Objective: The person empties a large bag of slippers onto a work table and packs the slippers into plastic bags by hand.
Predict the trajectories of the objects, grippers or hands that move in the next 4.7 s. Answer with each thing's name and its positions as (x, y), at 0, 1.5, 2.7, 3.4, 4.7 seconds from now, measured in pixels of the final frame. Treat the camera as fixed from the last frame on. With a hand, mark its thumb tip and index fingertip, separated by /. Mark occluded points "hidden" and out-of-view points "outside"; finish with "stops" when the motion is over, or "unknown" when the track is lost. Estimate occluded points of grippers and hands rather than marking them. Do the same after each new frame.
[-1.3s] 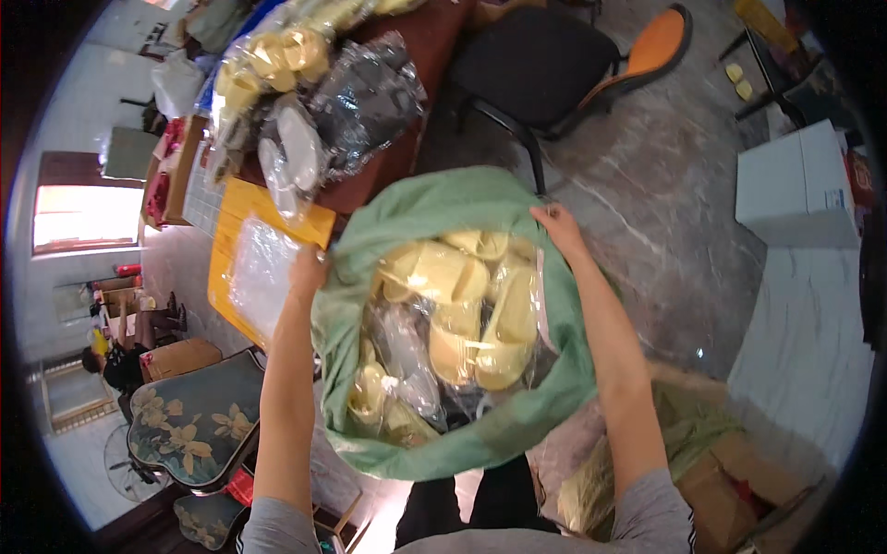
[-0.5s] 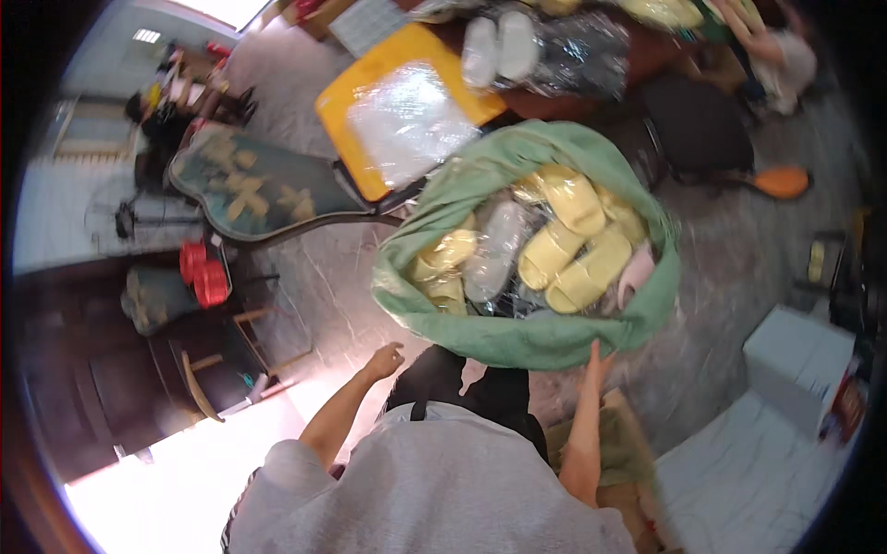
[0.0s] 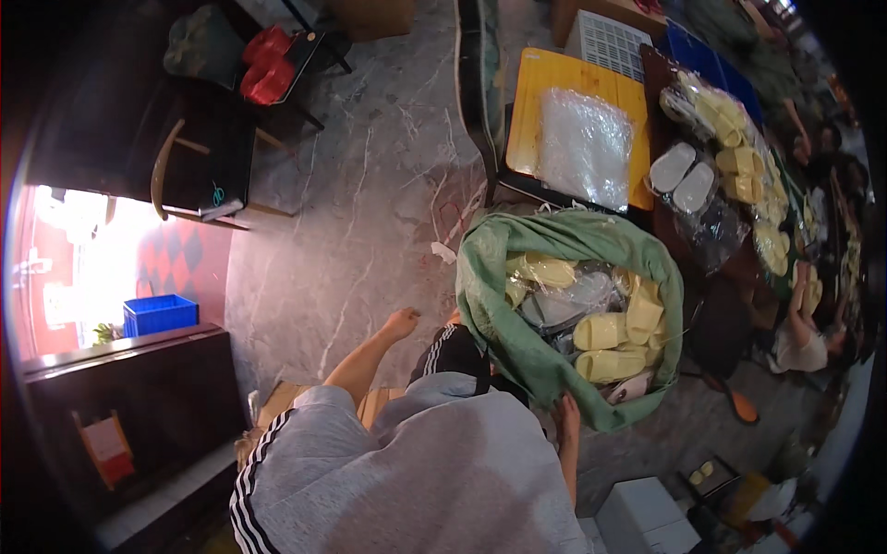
black and orange office chair: (721, 339) (721, 339) (711, 350) (714, 374) (715, 365)
left hand: (421, 319)/(423, 314) (546, 397)/(542, 402) (708, 374)/(706, 379) (713, 422)/(707, 424) (725, 292)/(722, 287)
right hand: (567, 399)/(567, 393) (578, 496)/(575, 492) (745, 417)/(747, 412) (751, 439)/(754, 434) (750, 364)/(747, 360)

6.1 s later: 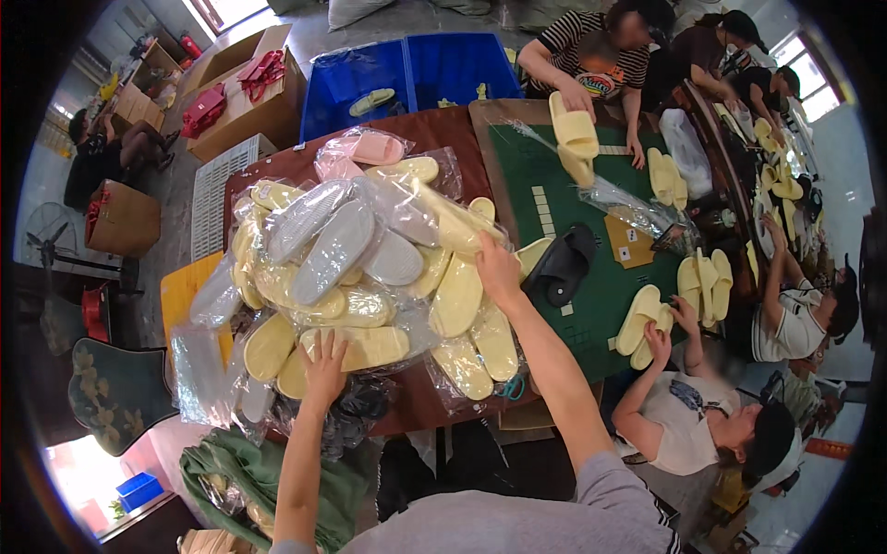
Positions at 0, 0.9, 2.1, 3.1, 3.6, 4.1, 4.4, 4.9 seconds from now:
pair of yellow slippers: (457, 224) (324, 381) (340, 434) (400, 410) (414, 400) (449, 387) (462, 390) (568, 270)
clear plastic bag: (455, 224) (324, 399) (324, 452) (377, 417) (361, 404) (354, 405) (329, 407) (317, 400)
left hand: (342, 369)/(346, 342) (282, 413)/(302, 395) (284, 437)/(306, 424) (306, 406)/(312, 408) (263, 382)/(262, 377) (244, 376)/(256, 376) (213, 379)/(220, 372) (215, 402)/(229, 396)
right hand: (483, 255)/(483, 233) (435, 389)/(428, 369) (400, 445)/(379, 407) (459, 447)/(455, 435) (475, 434)/(470, 418) (514, 424)/(509, 400) (537, 419)/(530, 395) (602, 310)/(608, 294)

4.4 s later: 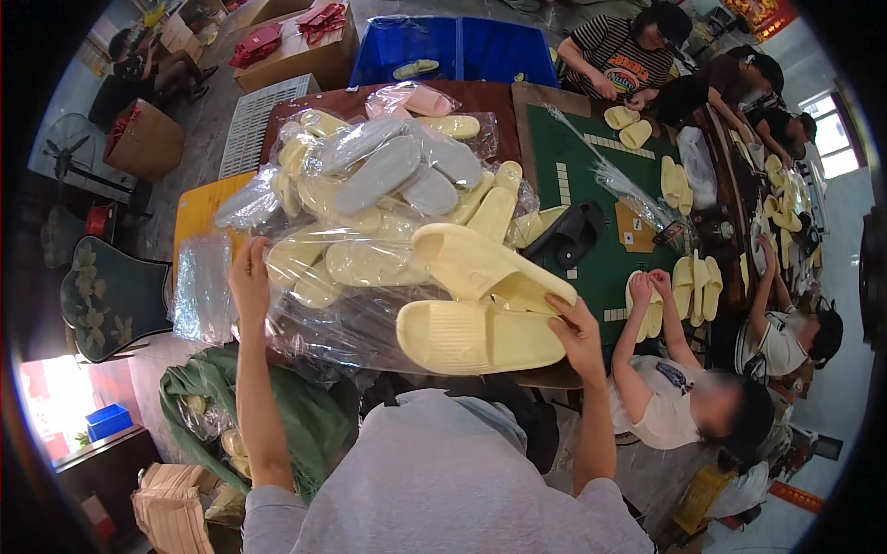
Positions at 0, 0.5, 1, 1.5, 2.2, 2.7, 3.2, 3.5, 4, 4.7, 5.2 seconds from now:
pair of yellow slippers: (485, 302) (580, 234) (562, 175) stops
clear plastic bag: (363, 294) (351, 288) (312, 316) (300, 314) (300, 314) (300, 314) (300, 314) (300, 314) (300, 314) hidden hidden
pair of yellow slippers: (488, 294) (488, 294) (488, 294) (521, 263) (429, 268) (490, 277) (536, 212) (552, 209) (517, 207) (506, 180) (536, 186)
clear plastic bag: (486, 301) (486, 301) (486, 301) (519, 270) (433, 277) (489, 277) (521, 225) (544, 212) (449, 210) (337, 272) (322, 302)
left hand: (254, 245)/(261, 243) (246, 272)/(260, 272) (260, 343)/(271, 338) (295, 327)/(260, 324) (359, 286)/(369, 266) (427, 275)/(422, 257) (478, 194)/(475, 196) (515, 176)/(513, 174) (426, 158)/(432, 156) (273, 263)/(280, 256) (252, 300)/(257, 297)
right hand: (555, 324)/(552, 299) (608, 266)/(614, 255) (513, 301)/(533, 296) (528, 310)/(538, 291) (509, 292)/(500, 276) (511, 335)/(512, 330) (530, 275)/(532, 271) (575, 243)/(578, 238) (485, 275)/(485, 262) (491, 198)/(504, 179) (572, 216)/(583, 203)

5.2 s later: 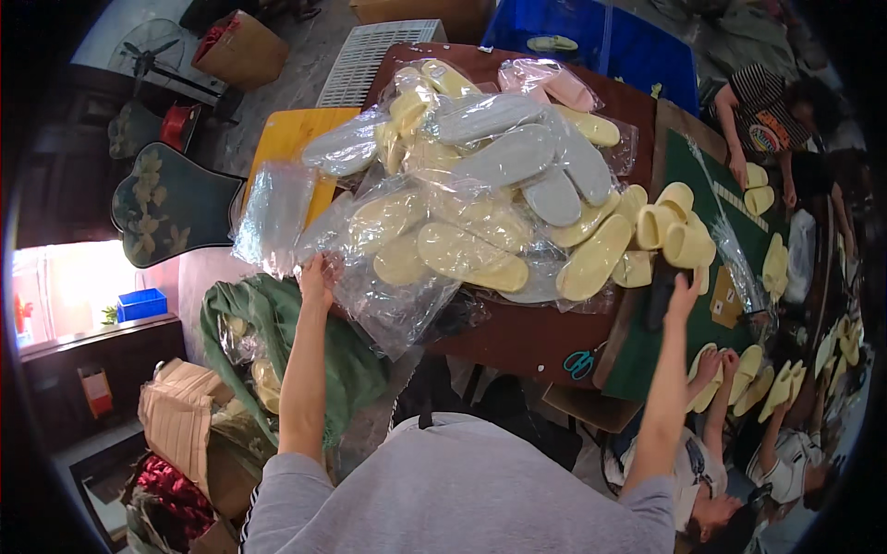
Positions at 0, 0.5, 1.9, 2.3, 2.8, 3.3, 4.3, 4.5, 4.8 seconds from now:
clear plastic bag: (391, 270) (405, 273) (415, 303) (398, 339) (416, 341) (392, 349) (317, 349) (324, 354) (313, 356)
pair of yellow slippers: (593, 253) (603, 246) (605, 224) stops
clear plastic bag: (589, 259) (599, 253) (588, 402) (368, 358) (408, 353) (412, 334) (301, 385) (308, 391) (310, 357)
left hand: (314, 255)/(321, 252) (323, 269)/(320, 264) (360, 266)/(346, 236) (383, 290)/(384, 255) (377, 304)/(386, 286) (321, 330)/(324, 299) (205, 353)/(182, 322) (200, 349)/(180, 316) (191, 353)/(172, 321)
right hand: (677, 270)/(691, 259) (592, 268)/(596, 267) (568, 304)/(578, 264) (395, 275)/(393, 242) (467, 270)/(471, 238) (542, 282)/(539, 267) (441, 319)/(444, 287) (464, 297)/(460, 292) (466, 314)/(463, 281)

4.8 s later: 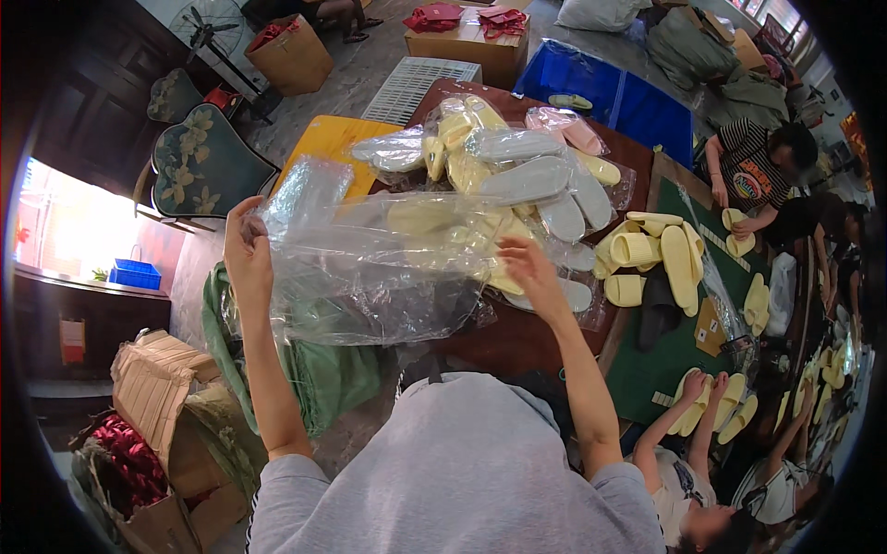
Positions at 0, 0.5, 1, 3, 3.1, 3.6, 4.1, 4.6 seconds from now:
clear plastic bag: (377, 270) (378, 282) (380, 277) (489, 236) (488, 234) (398, 198) (297, 198) (307, 206)
clear plastic bag: (377, 267) (378, 279) (380, 277) (489, 236) (488, 234) (398, 198) (297, 198) (307, 206)
left hand: (260, 238)/(260, 200) (259, 246)/(258, 213) (271, 246)/(271, 209) (378, 242)/(376, 228) (377, 237)/(371, 219) (334, 203)/(340, 197) (276, 239)/(276, 237) (274, 255)/(263, 258)
right hand: (508, 264)/(508, 241) (487, 265)/(472, 246) (493, 255)/(486, 222) (498, 179)/(499, 180) (495, 179)/(497, 179) (383, 130)/(379, 125) (362, 204)/(354, 192) (495, 344)/(499, 334)

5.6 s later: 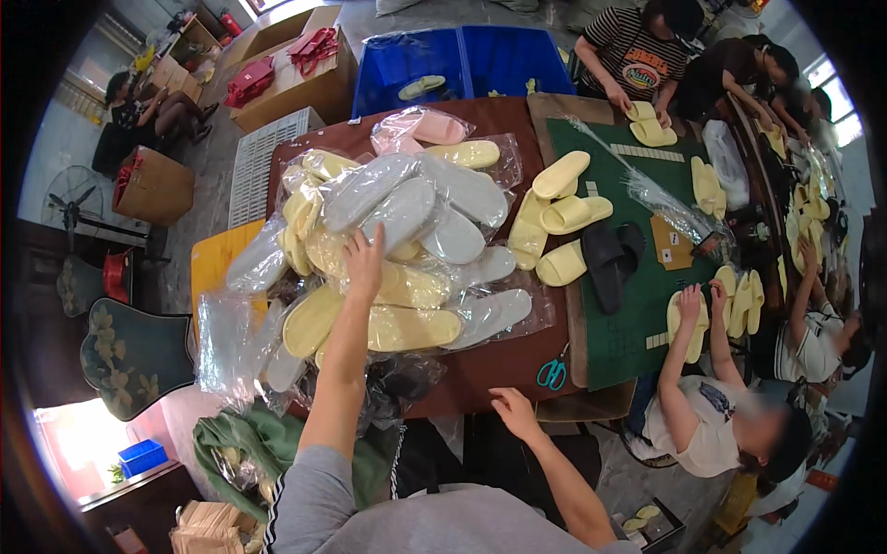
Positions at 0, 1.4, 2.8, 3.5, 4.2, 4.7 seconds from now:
pair of grey slippers: (384, 205) (551, 315) (622, 196) stops
clear plastic bag: (384, 205) (558, 335) (585, 314) (470, 420) (470, 420) hidden
bagged pair of grey slippers: (460, 211) (460, 211) (451, 190) (380, 277) (338, 379) (344, 379)
left hand: (371, 254)/(378, 224) (510, 379)/(512, 354) (461, 233)/(470, 204) (286, 314)/(283, 274) (260, 391)/(254, 348) (266, 394)/(256, 347)
right hand: (495, 402)/(494, 389) (587, 370)/(601, 349) (573, 394)/(584, 362) (531, 355)/(523, 353) (452, 405)/(436, 370) (438, 404)/(416, 371)

